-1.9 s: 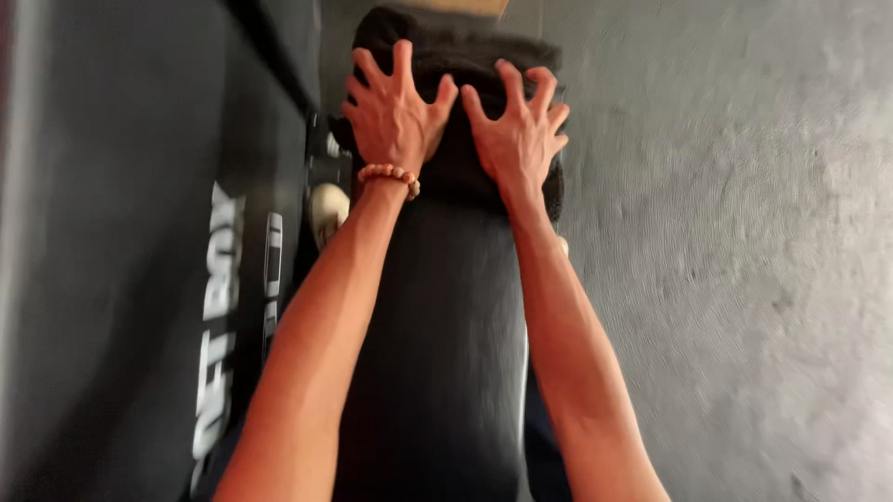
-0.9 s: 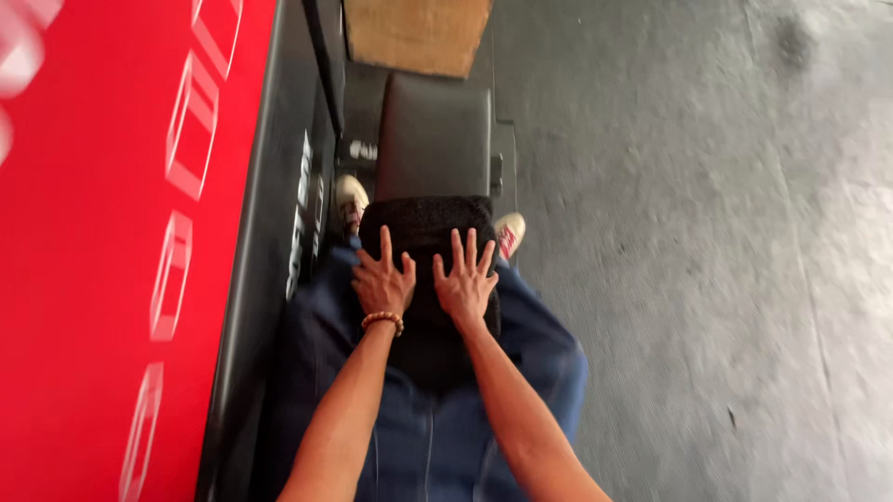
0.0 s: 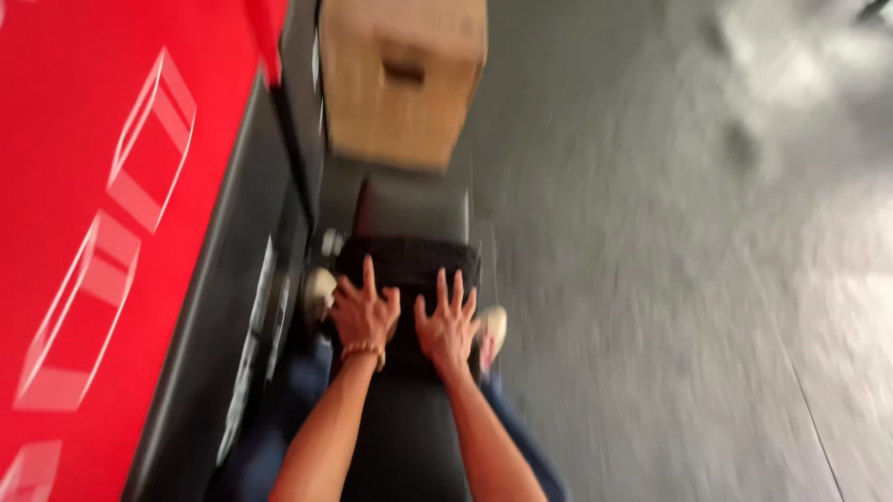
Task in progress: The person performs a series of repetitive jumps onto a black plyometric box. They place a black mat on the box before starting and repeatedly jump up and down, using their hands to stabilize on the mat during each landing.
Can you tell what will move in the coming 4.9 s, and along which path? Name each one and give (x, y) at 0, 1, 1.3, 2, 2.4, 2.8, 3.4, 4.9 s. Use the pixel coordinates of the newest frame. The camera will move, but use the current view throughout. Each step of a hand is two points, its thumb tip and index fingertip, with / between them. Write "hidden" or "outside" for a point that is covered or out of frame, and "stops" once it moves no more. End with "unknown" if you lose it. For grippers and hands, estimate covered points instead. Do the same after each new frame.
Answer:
black folded towel: (409, 304) (410, 238) (406, 364) (408, 454) (411, 292) (416, 206) (404, 275) (410, 228)
left hand: (384, 292)/(368, 259) (389, 226)/(372, 201) (375, 355)/(355, 325) (406, 449)/(369, 416) (403, 282)/(373, 254) (406, 167)/(388, 177) (388, 267)/(369, 241) (403, 210)/(376, 184)
right hand: (419, 303)/(440, 274) (434, 238)/(445, 216) (425, 358)/(441, 326) (412, 457)/(449, 418) (415, 288)/(445, 262) (423, 176)/(440, 193) (420, 273)/(440, 247) (424, 221)/(439, 204)

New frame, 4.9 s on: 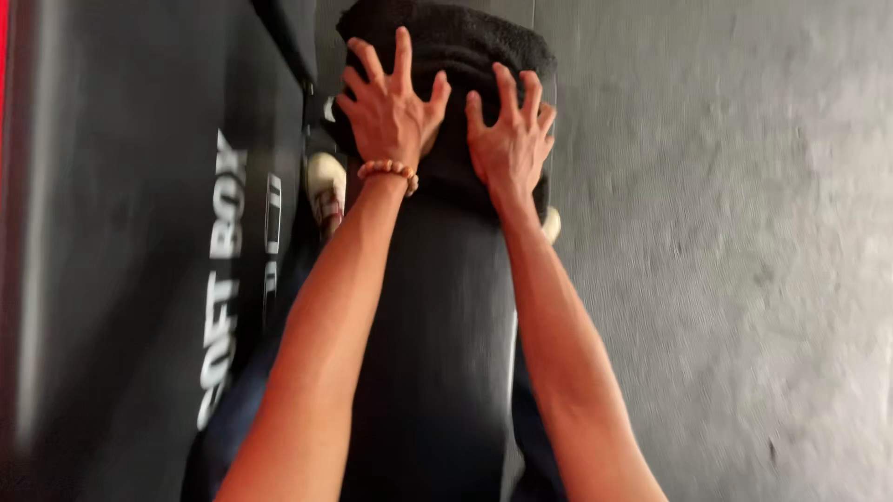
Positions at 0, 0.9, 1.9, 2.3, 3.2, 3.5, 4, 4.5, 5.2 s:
black folded towel: (451, 106) (434, 260) (441, 257) (467, 71) (424, 321) (419, 406) (429, 382) (448, 93) (435, 244)
left hand: (440, 74)/(398, 28) (410, 256)/(383, 219) (447, 267)/(435, 222) (451, 6)/(436, 29) (438, 321)/(412, 280) (395, 381)/(332, 364) (381, 316)/(328, 327) (397, 13)/(360, 35) (395, 196)/(331, 192)
right hand: (473, 97)/(497, 67) (472, 270)/(492, 227) (466, 268)/(501, 224) (481, 17)/(506, 42) (473, 318)/(497, 273) (451, 428)/(496, 384) (456, 349)/(521, 335) (492, 38)/(533, 76) (486, 205)/(527, 211)

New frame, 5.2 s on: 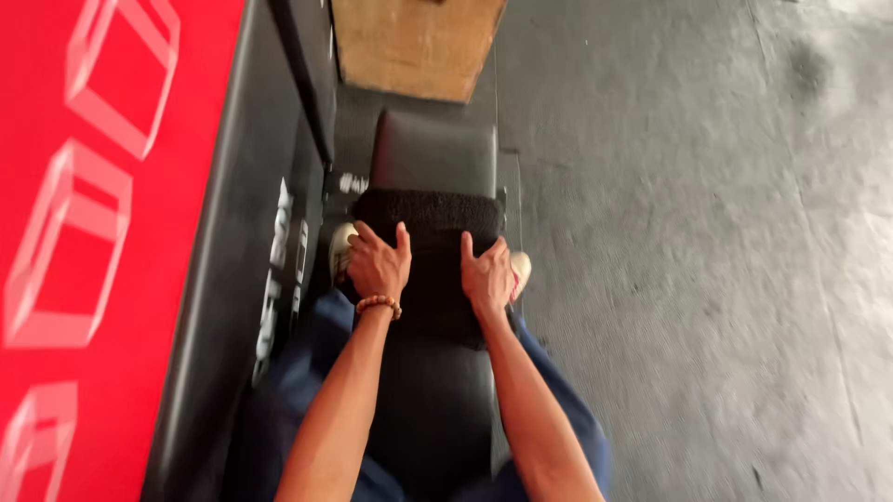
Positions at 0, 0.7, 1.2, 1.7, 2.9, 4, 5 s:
black folded towel: (430, 262) (427, 382) (419, 275) (443, 147) (434, 361) (435, 174) (425, 364)
left hand: (401, 225)/(356, 223) (392, 345)/(352, 358) (395, 221)/(365, 232) (406, 96)/(382, 105) (388, 317)/(343, 313) (392, 144)/(354, 131) (384, 325)/(329, 317)
right hand: (466, 233)/(497, 240) (471, 356)/(497, 360) (461, 241)/(485, 253) (484, 112)/(503, 132) (497, 333)/(507, 333) (488, 156)/(502, 163) (478, 323)/(518, 310)

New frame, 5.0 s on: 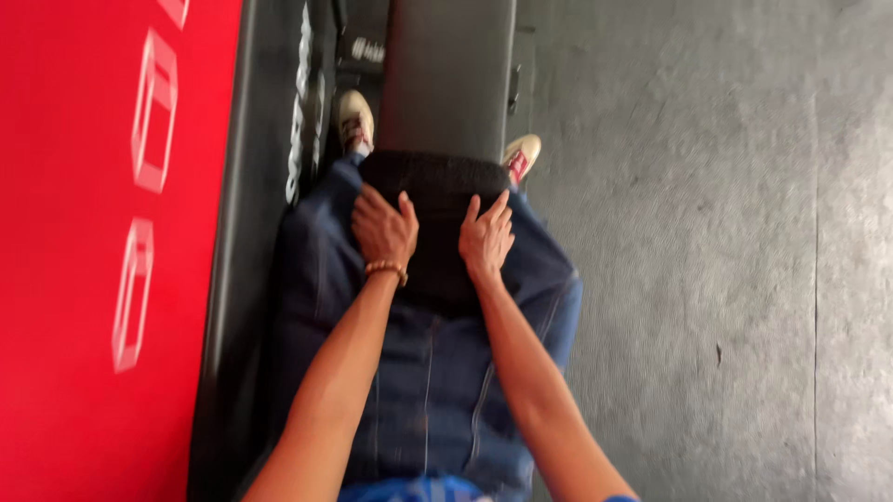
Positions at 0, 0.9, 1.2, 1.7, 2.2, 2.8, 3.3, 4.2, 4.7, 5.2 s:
black folded towel: (434, 226) (449, 36) (444, 59) (416, 235) (429, 158) (440, 38) (432, 97) (419, 237) (429, 43) (436, 36)
left hand: (404, 194)/(363, 184) outside (414, 24)/(382, 9) (380, 208)/(349, 203) (390, 119)/(362, 115) outside (399, 59)/(369, 49) (406, 226)/(362, 195) (412, 29)/outside (413, 8)/outside
right hand: (475, 198)/(507, 191) outside/(508, 6) (483, 42)/(512, 45) (454, 210)/(492, 196) (465, 136)/(502, 124) outside/(506, 6) (470, 76)/(503, 73) (422, 241)/(451, 209) (437, 37)/(456, 15) (446, 18)/outside

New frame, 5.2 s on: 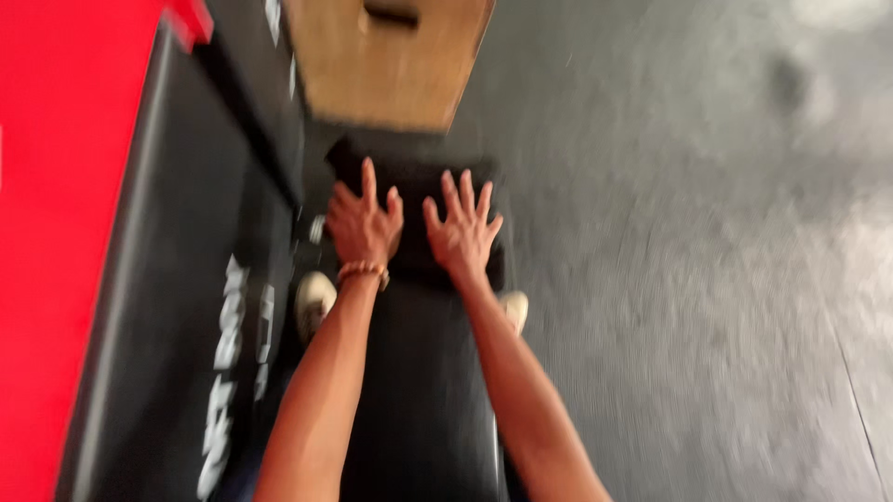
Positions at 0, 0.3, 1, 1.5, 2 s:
black folded towel: (417, 220) (412, 308) (418, 462) (409, 293) (410, 222)
left hand: (390, 196)/(366, 167) (386, 309)/(355, 277) (392, 443)/(353, 414) (384, 282)/(353, 249) (383, 198)/(353, 167)
right hand: (426, 206)/(444, 180) (425, 321)/(443, 284) (428, 469)/(445, 422) (422, 294)/(438, 260) (420, 209)/(437, 183)

